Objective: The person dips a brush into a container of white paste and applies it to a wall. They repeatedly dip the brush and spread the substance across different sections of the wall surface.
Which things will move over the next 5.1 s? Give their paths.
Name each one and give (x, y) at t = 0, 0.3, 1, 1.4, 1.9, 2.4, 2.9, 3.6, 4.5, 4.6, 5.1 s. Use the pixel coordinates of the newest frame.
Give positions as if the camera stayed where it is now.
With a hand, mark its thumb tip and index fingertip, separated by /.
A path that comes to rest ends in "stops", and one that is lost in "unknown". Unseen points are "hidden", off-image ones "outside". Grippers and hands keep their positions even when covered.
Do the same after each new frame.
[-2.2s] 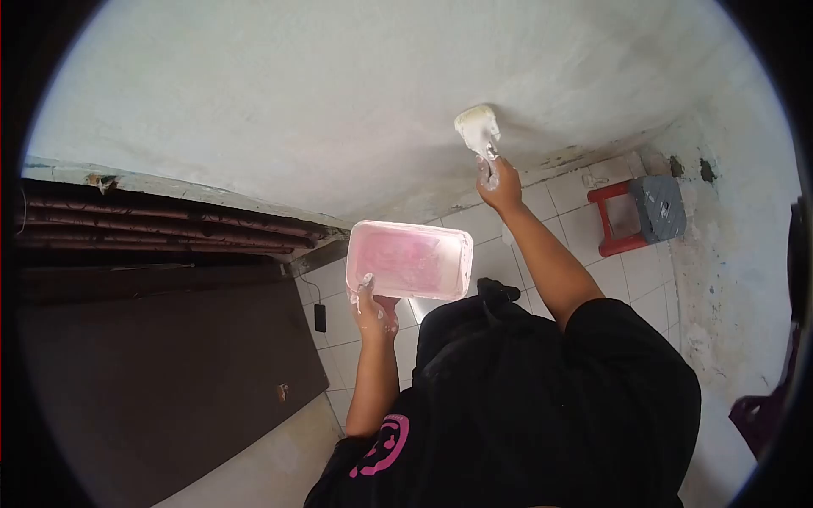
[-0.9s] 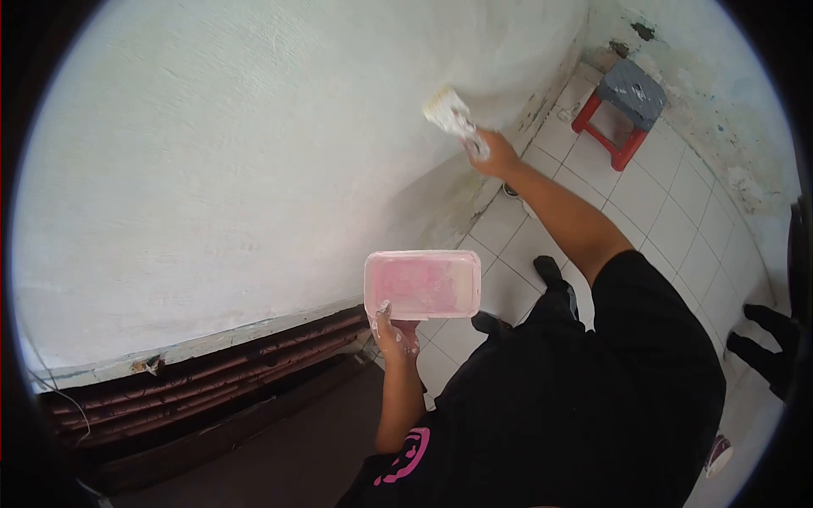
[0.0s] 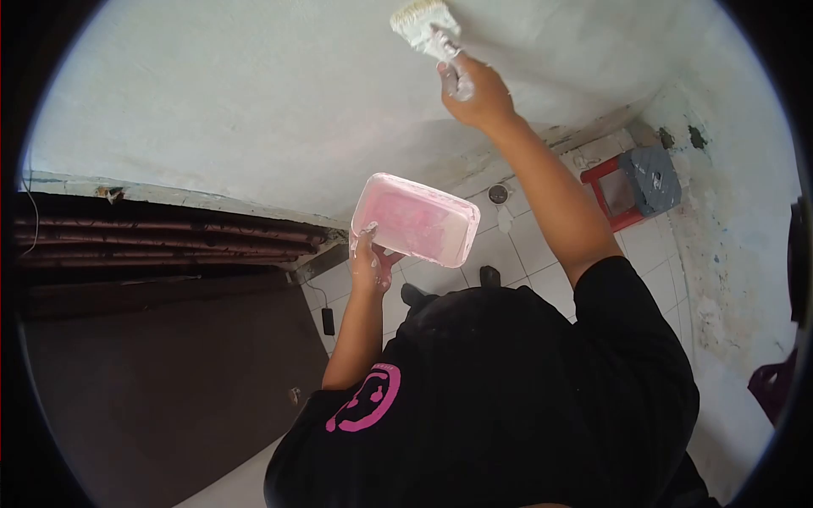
pink plastic container: (415, 221) (401, 240) (404, 237) (403, 236) (411, 225) (387, 225) (374, 212) (373, 227) (355, 242) (354, 245) (347, 254)
white paste-covered paintbrush: (437, 42) (453, 144) (430, 72) (448, 134) outside (450, 147) (449, 209) (352, 233) (399, 236) (412, 224) (421, 132)
left hand: (376, 226)/(372, 209) (361, 253)/(360, 238) (367, 251)/(357, 234) (366, 249)/(358, 230) (370, 230)/(366, 210) (349, 228)/(347, 209) (332, 212)/(337, 189) (331, 226)/(341, 209) (316, 244)/(319, 227) (315, 248)/(319, 231) (307, 260)/(310, 246)
right hand: (442, 74)/(445, 58) (454, 169)/(458, 159) (433, 110)/(438, 94) (462, 149)/(446, 143) outside (449, 171)/(454, 153) (465, 239)/(447, 225) (365, 252)/(370, 233) (412, 240)/(400, 244) (418, 222)/(408, 223) (417, 129)/(414, 130)

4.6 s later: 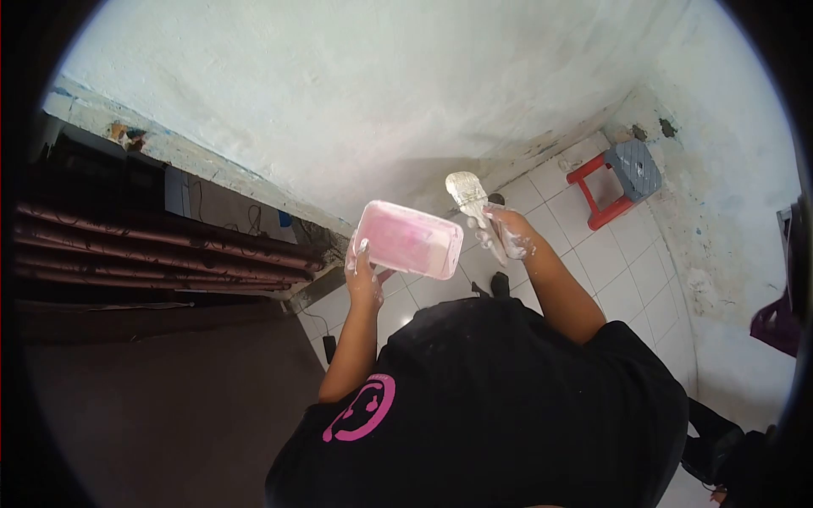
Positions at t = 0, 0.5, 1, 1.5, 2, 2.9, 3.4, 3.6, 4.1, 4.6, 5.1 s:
pink plastic container: (408, 240) (399, 251) (402, 249) (395, 248) (386, 244) (397, 237) (398, 239) (400, 233) (453, 202) (535, 175) (586, 210)
white paste-covered paintbrush: (476, 210) (470, 128) (462, 140) (487, 74) (473, 107) (494, 78) (481, 118) (505, 77) (501, 189) (603, 161) (651, 230)
left hand: (366, 244)/(363, 230) (357, 258)/(353, 246) (361, 256)/(354, 247) (354, 257)/(347, 248) (345, 259)/(341, 248) (356, 246)/(349, 235) (357, 250)/(353, 241) (359, 242)/(356, 237) (420, 210)/(408, 207) (510, 175)/(491, 170) (564, 217)/(550, 203)
right hand: (484, 206)/(469, 210) (469, 124)/(462, 127) (458, 139)/(462, 146) (486, 70)/(479, 81) (472, 100)/(473, 113) (498, 67)/(490, 85) (477, 110)/(476, 120) (509, 73)/(502, 82) (498, 184)/(501, 200) (606, 179)/(599, 177) (669, 245)/(651, 210)

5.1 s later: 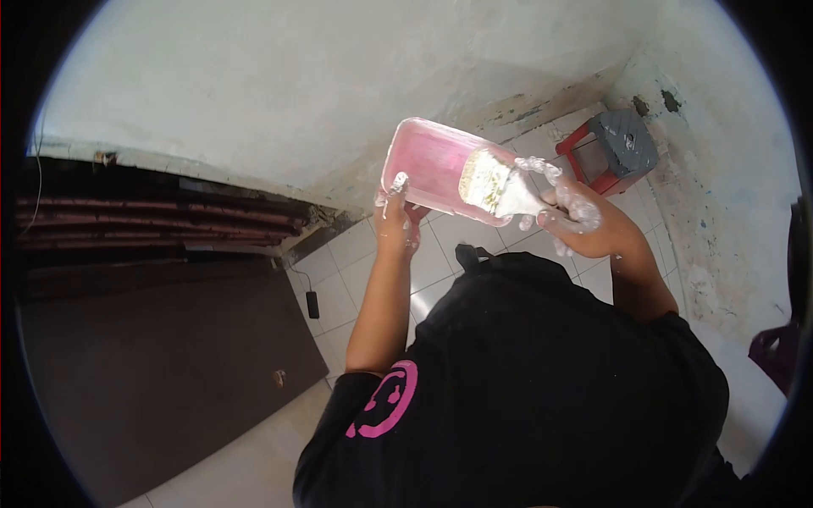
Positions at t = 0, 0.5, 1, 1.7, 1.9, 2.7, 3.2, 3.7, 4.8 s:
pink plastic container: (448, 171) (484, 240) (480, 231) (487, 239) (467, 241) (372, 259) (388, 249) (393, 257) (404, 240)
white paste-covered paintbrush: (514, 193) (481, 248) (505, 257) (560, 222) (540, 177) (418, 139) (404, 109) (415, 100) (437, 132)
left hand: (402, 179)/(405, 166) (430, 256)/(442, 232) (422, 234)/(422, 210) (435, 258)/(437, 246) (418, 261)/(426, 251) (335, 274)/(339, 265) (349, 264)/(351, 257) (352, 269)/(353, 264) (363, 253)/(362, 246)
right hand: (541, 216)/(525, 168) (511, 267)/(501, 250) (552, 264)/(534, 256) (596, 237)/(566, 210) (552, 190)/(542, 197) (425, 147)/(428, 131) (414, 113)/(417, 103) (416, 115)/(423, 113) (433, 131)/(440, 146)

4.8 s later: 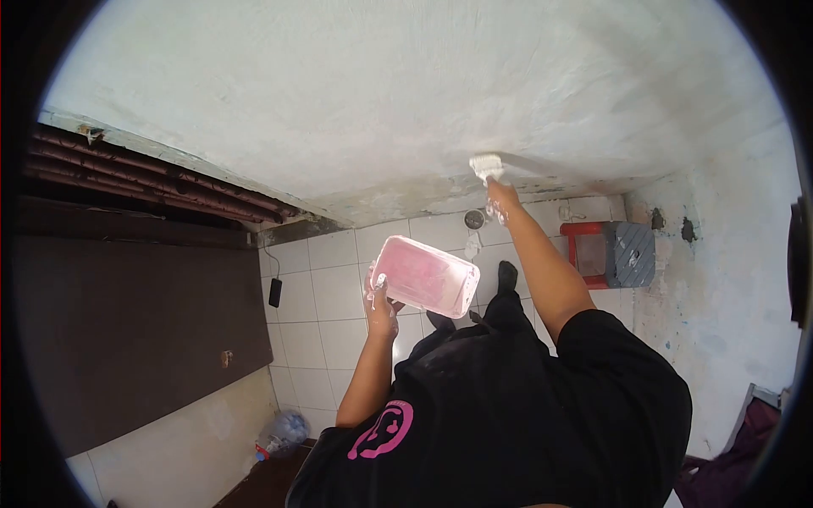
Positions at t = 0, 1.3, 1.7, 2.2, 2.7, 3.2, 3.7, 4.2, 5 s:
pink plastic container: (426, 276) (445, 249) (507, 272) (585, 229) (636, 238) (653, 252) (642, 250) (588, 246) (478, 279)
white paste-covered paintbrush: (489, 174) (579, 154) (577, 258) (666, 245) (688, 268) (663, 264) (668, 252) (649, 274) (518, 322)
left hand: (383, 277)/(376, 264) (395, 255)/(384, 234) (482, 265)/(478, 244) (575, 249)/(562, 221) (627, 261)/(630, 238) (647, 275)/(647, 251) (639, 279)/(639, 252) (584, 274)/(581, 247) (467, 301)/(467, 285)
right hand: (487, 172)/(485, 187) (537, 188)/(552, 175) (550, 278)/(555, 263) (652, 266)/(651, 254) (692, 288)/(696, 263) (666, 299)/(669, 286) (671, 280)/(669, 274) (663, 298)/(658, 286) (534, 347)/(536, 337)

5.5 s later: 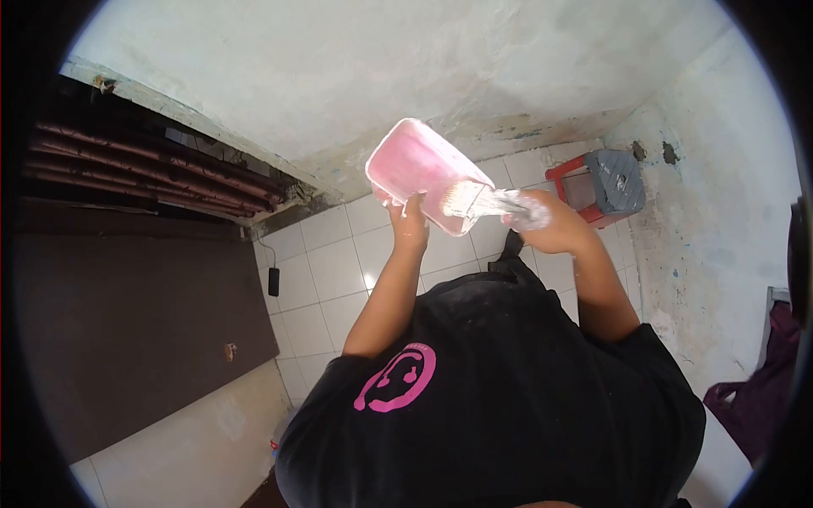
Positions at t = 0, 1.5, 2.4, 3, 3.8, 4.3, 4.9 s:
pink plastic container: (428, 175) (463, 119) (474, 116) (479, 134) (498, 138) (522, 151) (596, 226)
white paste-covered paintbrush: (486, 202) (598, 4) (600, 23) (583, 76) (580, 78) (612, 95) (646, 249)
left hand: (419, 192)/(412, 178) (457, 118)/(434, 118) (469, 117)/(445, 114) (478, 131)/(463, 134) (496, 135)/(478, 134) (518, 148)/(496, 147) (589, 230)/(569, 221)
right hand: (505, 217)/(499, 206) (606, 15)/(600, 19) (600, 35)/(596, 45) (586, 78)/(582, 84) (578, 76)/(577, 88) (619, 106)/(615, 112) (664, 264)/(647, 240)

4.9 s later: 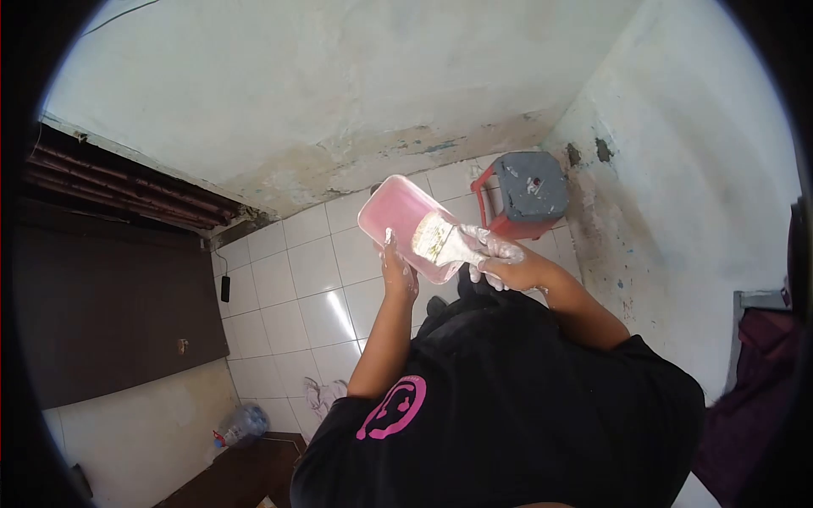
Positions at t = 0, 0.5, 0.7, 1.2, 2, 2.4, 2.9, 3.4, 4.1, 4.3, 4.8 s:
pink plastic container: (413, 229) (509, 208) (553, 206) (604, 206) (594, 208) (596, 206) (607, 201) (628, 190) (656, 176) (659, 173) (641, 150)
white paste-covered paintbrush: (455, 248) (544, 238) (603, 239) (650, 238) (626, 242) (631, 241) (633, 238) (654, 225) (685, 206) (694, 215) (667, 187)
left hand: (388, 232)/(388, 226) (495, 215)/(480, 199) (544, 215)/(521, 196) (602, 215)/(577, 189) (589, 219)/(571, 194) (592, 216)/(577, 193) (603, 215)/(588, 185) (627, 205)/(612, 179) (655, 181)/(642, 165) (660, 179)/(646, 162) (639, 158)/(625, 138)
right hand: (482, 264)/(464, 238) (565, 269)/(546, 254) (616, 274)/(610, 261) (656, 254)/(652, 252) (628, 257)/(625, 252) (635, 255)/(630, 249) (636, 253)/(634, 248) (660, 238)/(657, 236) (708, 228)/(694, 216) (709, 229)/(701, 223) (674, 198)/(672, 197)

